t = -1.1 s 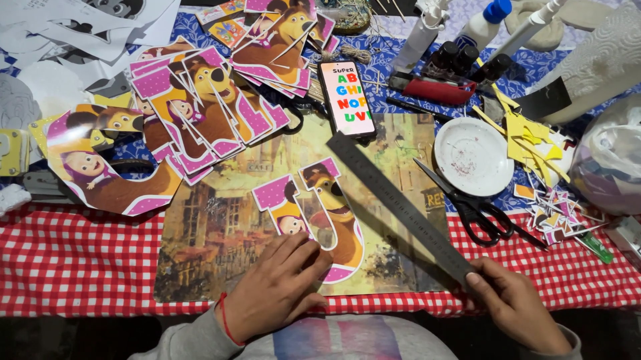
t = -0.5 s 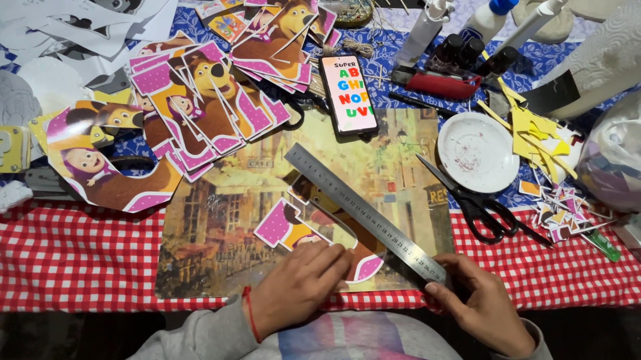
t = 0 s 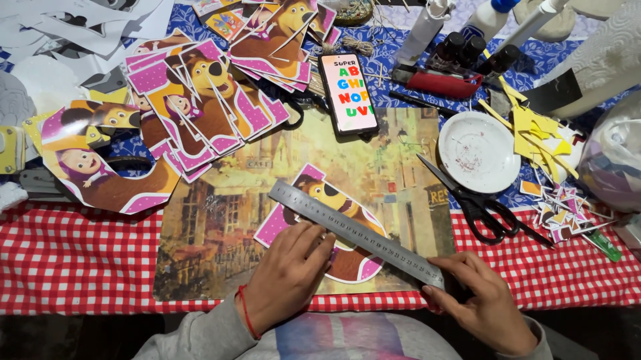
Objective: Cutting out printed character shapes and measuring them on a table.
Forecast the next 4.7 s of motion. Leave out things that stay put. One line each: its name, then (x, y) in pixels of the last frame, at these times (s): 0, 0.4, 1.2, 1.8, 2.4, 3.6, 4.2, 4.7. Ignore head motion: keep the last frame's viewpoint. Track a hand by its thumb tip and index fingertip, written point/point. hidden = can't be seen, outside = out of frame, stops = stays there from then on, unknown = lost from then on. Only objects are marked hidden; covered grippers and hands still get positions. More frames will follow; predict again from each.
long steel ruler: (401, 257) (407, 261) (410, 263) (411, 263) (410, 267) (410, 264) (411, 267) (410, 272)
left hand: (327, 264)/(330, 232) (327, 261)/(324, 222) stops
right hand: (428, 290)/(431, 259) (429, 293)/(430, 258) (434, 286)/(439, 258) (434, 286)/(441, 261) (430, 292)/(437, 268) (435, 287)/(437, 265) (433, 294)/(438, 272) (435, 300)/(438, 280)

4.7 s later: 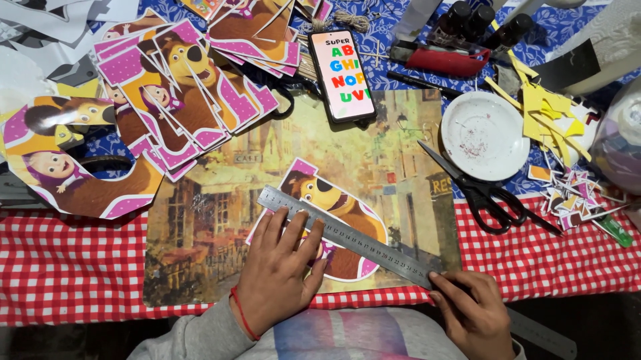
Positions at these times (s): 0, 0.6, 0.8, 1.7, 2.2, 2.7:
right hand: (432, 294)/(435, 274) (442, 280)/(453, 260) (442, 286)/(452, 266) (444, 289)/(456, 270) stops

